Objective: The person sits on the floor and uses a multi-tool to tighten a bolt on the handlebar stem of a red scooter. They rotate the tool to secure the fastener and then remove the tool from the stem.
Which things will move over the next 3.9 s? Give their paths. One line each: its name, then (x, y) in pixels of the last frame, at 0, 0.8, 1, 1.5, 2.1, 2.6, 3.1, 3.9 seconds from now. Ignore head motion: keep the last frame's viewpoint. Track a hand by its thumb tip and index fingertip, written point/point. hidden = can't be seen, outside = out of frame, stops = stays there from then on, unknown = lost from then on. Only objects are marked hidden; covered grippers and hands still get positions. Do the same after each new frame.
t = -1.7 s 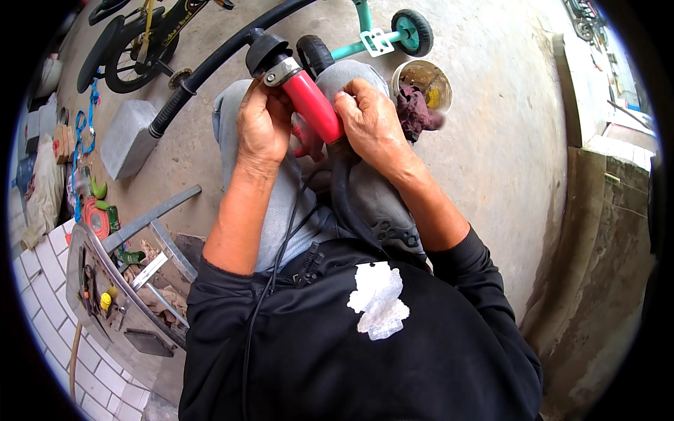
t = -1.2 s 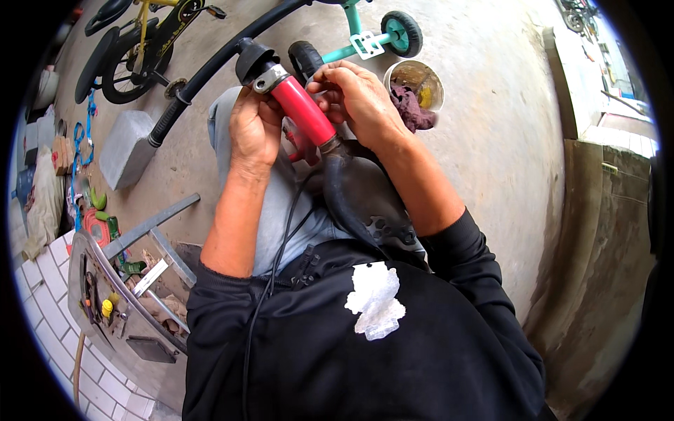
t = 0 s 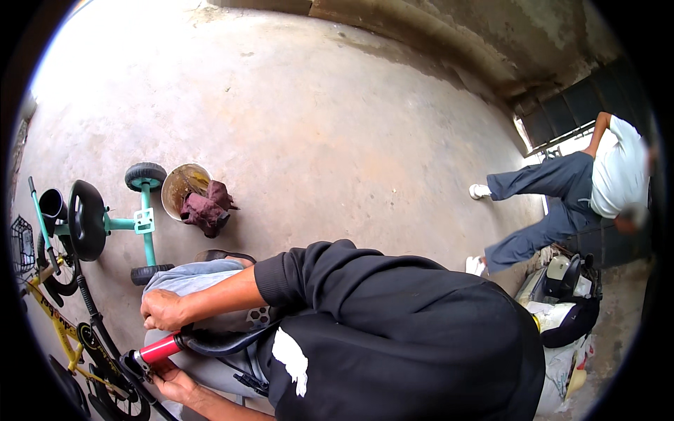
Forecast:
rusty metal bolt: hidden (156, 380) (160, 387) (171, 411) outside outside outside outside
left hand: (148, 372)/(143, 358) (154, 390)/(158, 384) (160, 398)/(162, 393) (177, 420)/(173, 415) outside outside outside outside
right hand: (149, 325)/(154, 322) (133, 315)/(133, 312) (141, 349)/(139, 345) (166, 405)/(162, 399) outside outside outside outside

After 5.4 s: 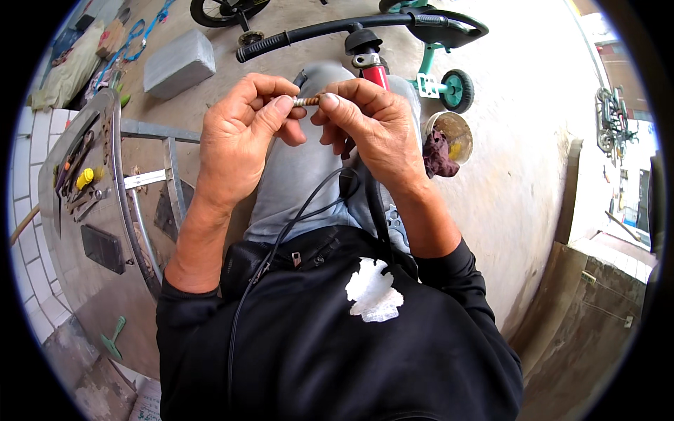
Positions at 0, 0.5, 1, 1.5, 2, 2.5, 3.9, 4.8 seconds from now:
red bike frame with black fork and handlebar: (375, 81) (375, 81) (375, 81) (375, 81) (375, 81) (375, 81) (384, 93) (385, 92)
rusty metal bolt: (305, 101) (327, 97) (341, 104) (351, 96) (362, 98) (347, 65) hidden hidden
small metal nut: (320, 100) (342, 98) (352, 97) (361, 96) (394, 91) (419, 89) hidden hidden
right hand: (327, 97)/(319, 103) (349, 109)/(347, 87) (356, 97)/(344, 110) (373, 94)/(363, 96) (376, 87)/(363, 103) (429, 74)/(413, 77) (375, 58)/(372, 67) (382, 52)/(372, 76)

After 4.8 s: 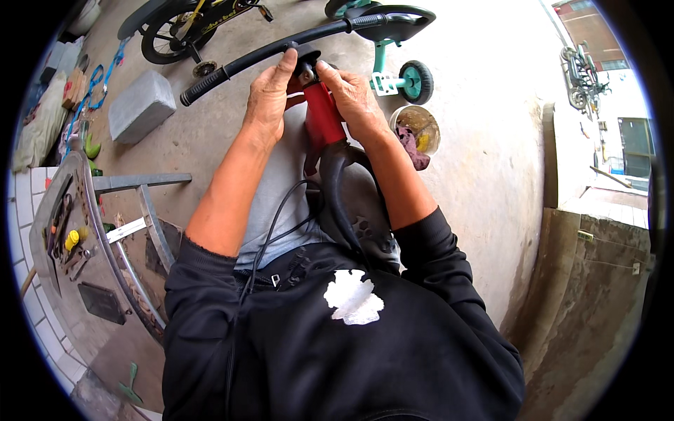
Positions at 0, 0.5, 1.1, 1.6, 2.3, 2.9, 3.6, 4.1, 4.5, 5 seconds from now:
left hand: (295, 55)/(304, 68) (315, 63)/(315, 83) (305, 67)/(312, 77) (300, 65)/(316, 74) (301, 63)/(317, 71) (304, 63)/(316, 74) (294, 68)/(315, 74) (299, 62)/(312, 84) (314, 62)/(312, 93) (302, 102)/(289, 130)
right hand: (322, 66)/(318, 91) (322, 68)/(321, 88) (315, 68)/(318, 84) (313, 66)/(319, 86) (314, 61)/(316, 88) (311, 65)/(314, 78) (332, 88)/(329, 105) (333, 82)/(332, 95) (320, 79)/(316, 68) (325, 57)/(323, 79)

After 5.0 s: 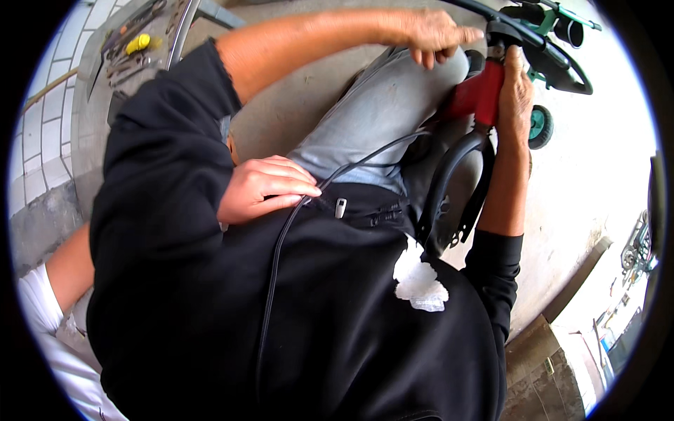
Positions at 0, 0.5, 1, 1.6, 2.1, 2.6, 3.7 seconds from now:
left hand: (483, 65)/(443, 78) (315, 214)/(321, 193) (267, 218)/(275, 206) (345, 2)/(302, 35) (266, 141)/(251, 127) (247, 218)/(239, 208) (245, 167)/(238, 162)

